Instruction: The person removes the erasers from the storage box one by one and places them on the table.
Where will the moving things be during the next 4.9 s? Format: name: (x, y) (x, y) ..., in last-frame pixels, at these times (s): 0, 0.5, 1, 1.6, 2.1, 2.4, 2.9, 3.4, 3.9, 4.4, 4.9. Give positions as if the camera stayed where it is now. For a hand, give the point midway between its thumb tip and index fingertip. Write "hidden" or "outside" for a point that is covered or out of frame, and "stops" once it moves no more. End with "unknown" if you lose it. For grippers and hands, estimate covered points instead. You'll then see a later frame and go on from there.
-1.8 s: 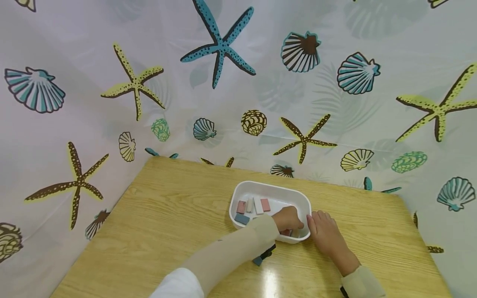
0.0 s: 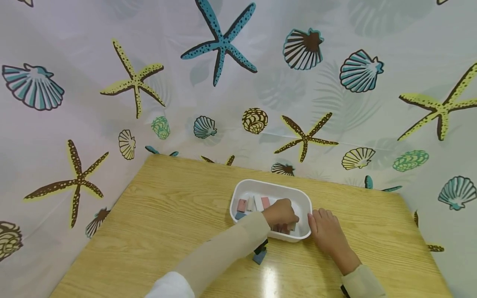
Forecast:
beige eraser: (293, 227) (292, 224) (293, 228) (291, 244) (276, 276) hidden hidden hidden hidden (270, 261) (270, 261)
left hand: (293, 217) (292, 213) (296, 216) (293, 233) (281, 260) (279, 260) (278, 258) (273, 250) (284, 256) (288, 219) (288, 216)

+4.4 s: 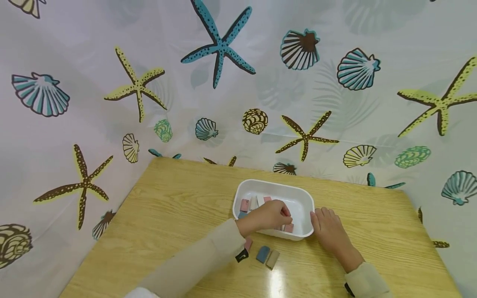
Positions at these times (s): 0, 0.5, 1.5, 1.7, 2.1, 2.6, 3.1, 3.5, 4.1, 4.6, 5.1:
pink eraser: (289, 228) (289, 228) hidden hidden (293, 230) (288, 224) (273, 216) (247, 219) (219, 232) (211, 243) (211, 244)
left hand: (290, 218) (290, 215) (293, 221) (294, 222) (296, 223) (289, 218) (277, 211) (252, 210) (225, 221) (217, 229) (216, 232)

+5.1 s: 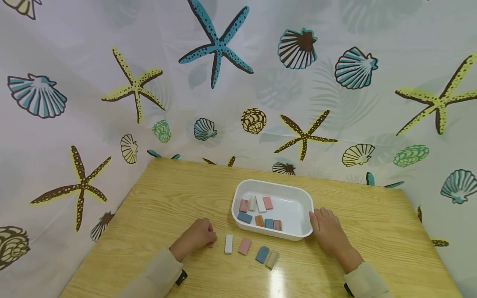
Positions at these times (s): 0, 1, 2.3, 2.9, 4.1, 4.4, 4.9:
worn dusty pink eraser: (277, 225) (277, 225) (277, 225) (277, 225) (288, 230) (295, 229) (301, 225)
left hand: (215, 232) (249, 197) (281, 217) (281, 220) (289, 222) (296, 221) (304, 216)

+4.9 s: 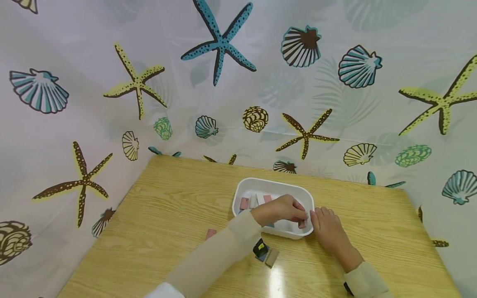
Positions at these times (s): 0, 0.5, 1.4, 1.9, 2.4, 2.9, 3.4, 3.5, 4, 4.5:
worn dusty pink eraser: (302, 223) (301, 236) hidden hidden hidden (288, 267) stops
left hand: (305, 215) (305, 224) (296, 261) (292, 260) (297, 256) (282, 209) (270, 204) (270, 206) (271, 212) (276, 216)

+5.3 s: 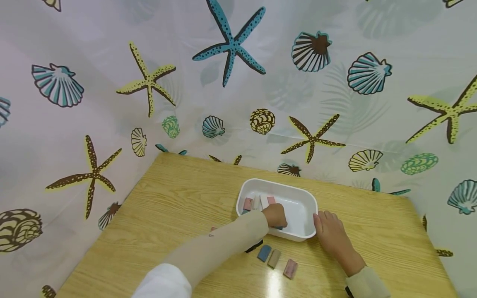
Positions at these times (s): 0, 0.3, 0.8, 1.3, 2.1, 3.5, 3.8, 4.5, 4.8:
blue rectangular eraser: (279, 228) (283, 230) (286, 227) (289, 224) (306, 236) (286, 288) (287, 289) (280, 292) (280, 292)
left hand: (280, 220) (282, 221) (283, 223) (291, 215) (307, 231) (280, 286) (284, 289) (284, 271) (282, 234)

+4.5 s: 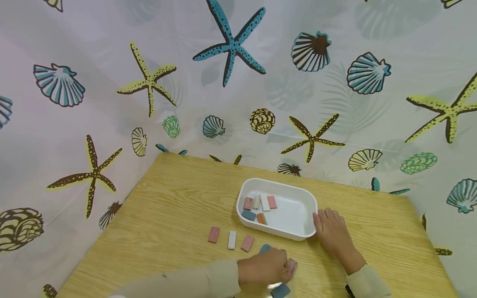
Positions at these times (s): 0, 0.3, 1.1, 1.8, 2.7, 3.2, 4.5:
left hand: (284, 269) (282, 233) (265, 191) (268, 196) (273, 200) (277, 198) (279, 198)

